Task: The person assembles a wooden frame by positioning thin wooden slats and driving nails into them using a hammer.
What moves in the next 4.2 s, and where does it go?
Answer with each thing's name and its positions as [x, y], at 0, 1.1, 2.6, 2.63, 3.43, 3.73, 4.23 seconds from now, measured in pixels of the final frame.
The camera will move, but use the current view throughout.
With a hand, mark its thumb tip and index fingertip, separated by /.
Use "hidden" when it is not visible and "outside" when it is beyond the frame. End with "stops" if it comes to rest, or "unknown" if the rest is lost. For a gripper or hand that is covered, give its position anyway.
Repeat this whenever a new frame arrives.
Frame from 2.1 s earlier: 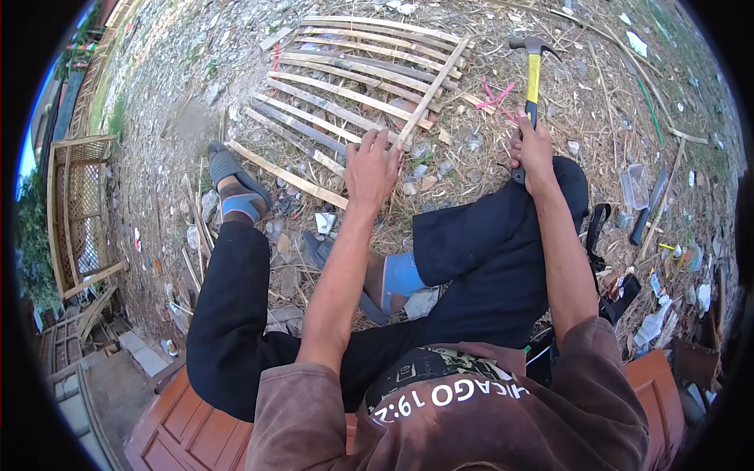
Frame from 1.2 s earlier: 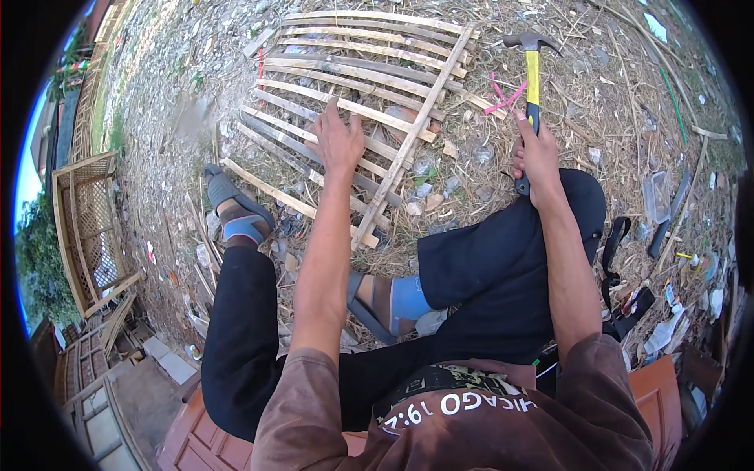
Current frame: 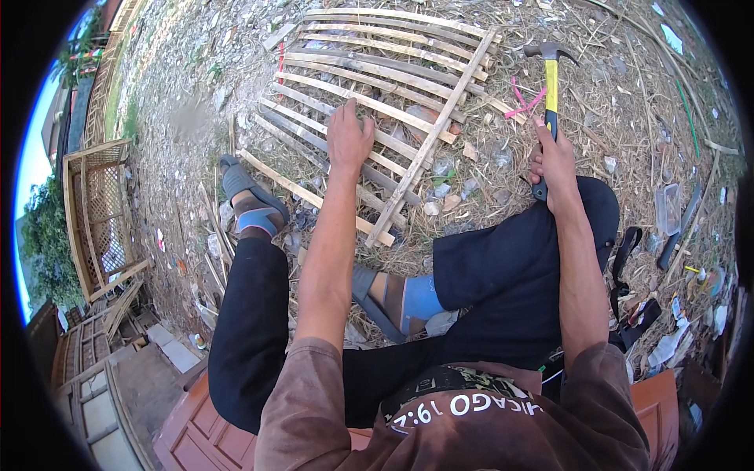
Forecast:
left hand: [366, 118]/[353, 100] [331, 146]/[320, 135] [319, 164]/[308, 157] [320, 164]/[307, 157] [322, 162]/[304, 150] [324, 159]/[306, 150] [364, 136]/[352, 116]

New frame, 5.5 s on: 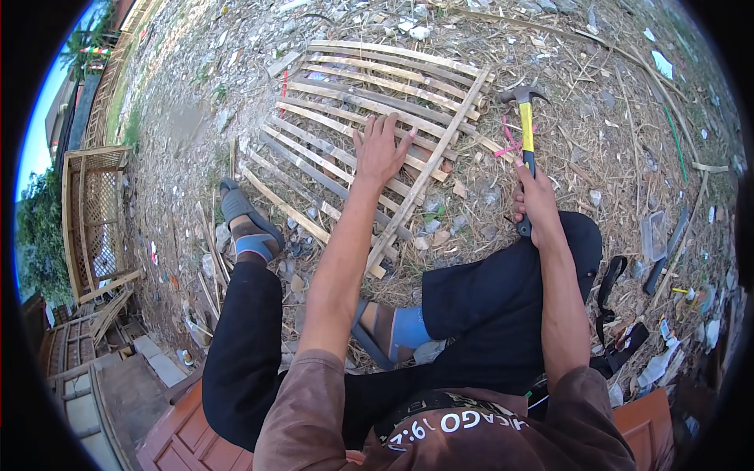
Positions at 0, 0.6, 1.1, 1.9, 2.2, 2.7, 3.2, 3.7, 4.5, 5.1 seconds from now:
left hand: [412, 134]/[392, 115] [417, 114]/[402, 110] [414, 120]/[403, 108] [403, 108]/[383, 104] [400, 110]/[383, 104] [400, 107]/[382, 91] [400, 109]/[372, 97] [367, 125]/[363, 113] [310, 123]/[314, 108] [213, 266]/[214, 254]
right hand: [517, 160]/[522, 180] [512, 160]/[518, 179] [509, 163]/[512, 173] [508, 163]/[512, 175] [508, 163]/[512, 177] [506, 163]/[513, 179] [507, 164]/[510, 177] [506, 162]/[510, 178] [513, 175]/[533, 159] [652, 242]/[652, 236]

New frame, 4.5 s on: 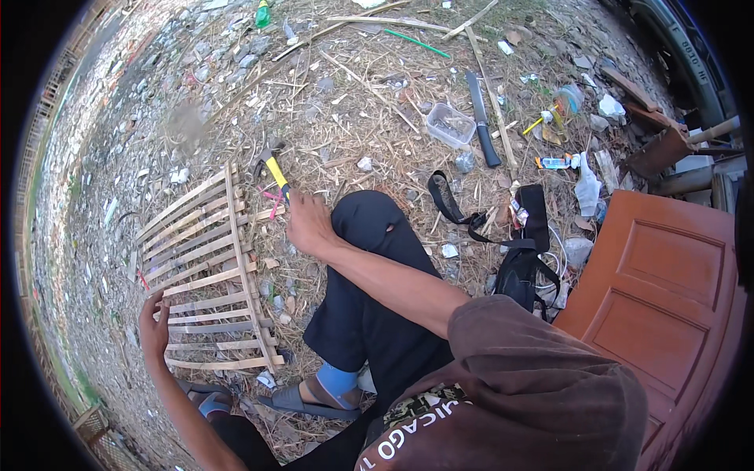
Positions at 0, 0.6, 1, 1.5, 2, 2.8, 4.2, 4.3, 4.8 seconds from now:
small metal nail: hidden hidden hidden hidden hidden [268, 265] [297, 329] [294, 324] [205, 276]
left hand: [166, 304]/[162, 291] [211, 445]/[205, 436] [227, 459]/[221, 451] [200, 449]/[195, 440] [197, 436]/[191, 427] [281, 277]/[258, 254] [306, 334]/[300, 323] [295, 325]/[293, 315] [204, 282]/[201, 271]
right hand: [294, 218]/[297, 192] [462, 127]/[458, 123] [461, 129]/[459, 126] [448, 129]/[452, 118] [445, 111]/[446, 107] [271, 260]/[269, 263] [301, 327]/[292, 328] [295, 326]/[293, 331] [293, 224]/[296, 209]

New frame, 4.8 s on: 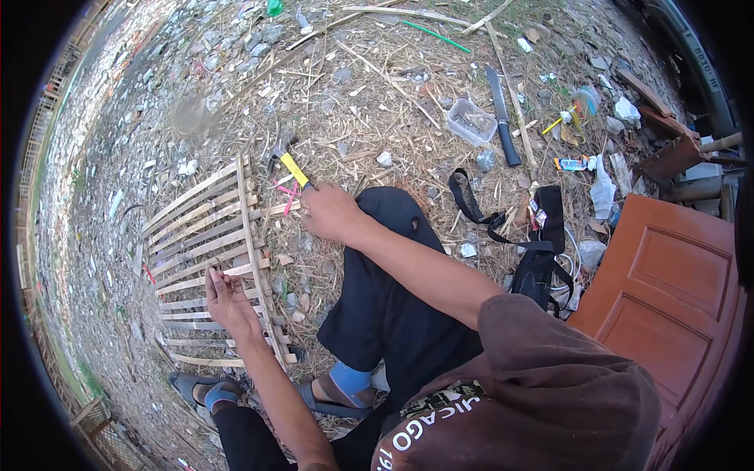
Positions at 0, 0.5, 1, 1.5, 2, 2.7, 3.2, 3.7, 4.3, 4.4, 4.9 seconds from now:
claw hammer with yellow and black handle: [304, 183] [306, 180] [295, 154] [276, 199] [276, 218] [281, 202] [280, 202] [281, 207] [279, 222] stops
small metal nail: [216, 271] [240, 270] [238, 235] [247, 223] [245, 221] [247, 228] [247, 228] [250, 224] stops
left hand: [215, 277]/[211, 266] [231, 273]/[229, 270] [239, 236]/[232, 230] [247, 224]/[241, 218] [247, 226]/[236, 219] [245, 229]/[244, 228] [243, 229]/[242, 227] [248, 225]/[246, 223] [250, 227]/[235, 221] [251, 226]/[238, 220] [251, 223]/[243, 219]
right hand: [310, 218]/[313, 202] [322, 207]/[329, 187] [307, 199]/[309, 197] [299, 222]/[301, 211] [304, 234]/[312, 224] [305, 223]/[312, 215] [301, 226]/[311, 218] [302, 231]/[310, 219] [309, 239]/[317, 229] stops

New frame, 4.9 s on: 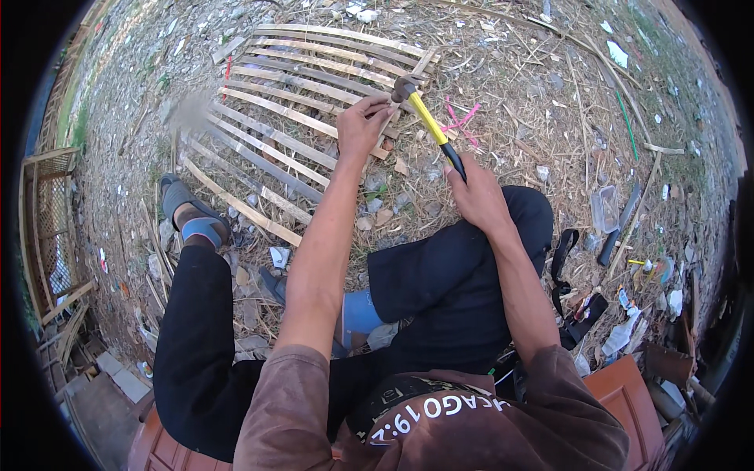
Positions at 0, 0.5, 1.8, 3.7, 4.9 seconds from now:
claw hammer with yellow and black handle: [436, 132] [435, 134] [431, 135] [434, 121] [456, 118]
left hand: [391, 109]/[385, 100] [391, 110]/[386, 105] [390, 111]/[383, 108] [394, 112]/[389, 110] [384, 120]/[374, 117]
right hand: [449, 169]/[458, 170] [448, 170]/[457, 170] [446, 170]/[455, 168] [446, 159]/[458, 163] [451, 147]/[455, 155]

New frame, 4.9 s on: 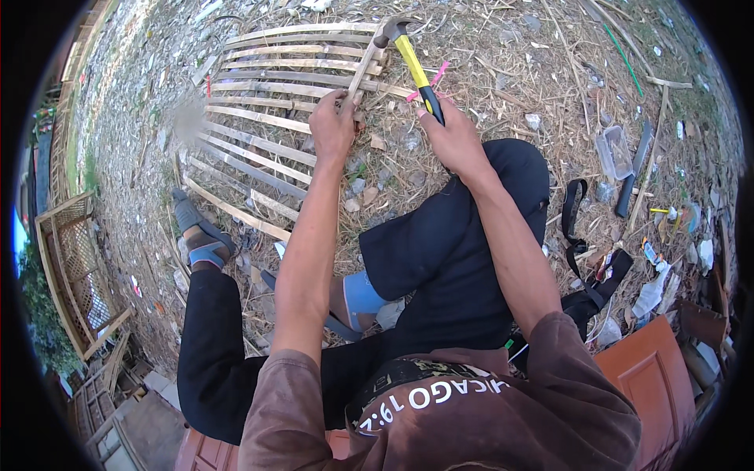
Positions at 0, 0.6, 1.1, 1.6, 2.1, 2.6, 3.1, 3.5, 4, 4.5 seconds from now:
claw hammer with yellow and black handle: [421, 80] [412, 83] [377, 131] [374, 131] [372, 130] [363, 119] [374, 127] [371, 129] [368, 131] [374, 138]
frame of thin wooden slats: [286, 124] [273, 144] [260, 148] stops
left hand: [356, 100]/[347, 99] [334, 126]/[327, 121] [336, 121]/[332, 119] [338, 119]/[333, 116] [341, 118]/[336, 115] stops
right hand: [420, 112]/[430, 119] [417, 117]/[431, 127] [398, 161]/[413, 157] [396, 163]/[413, 161] [395, 158]/[412, 153] [387, 158]/[406, 154] [394, 165]/[412, 162] [393, 165]/[410, 164] [388, 167]/[403, 162] [395, 168]/[410, 164]

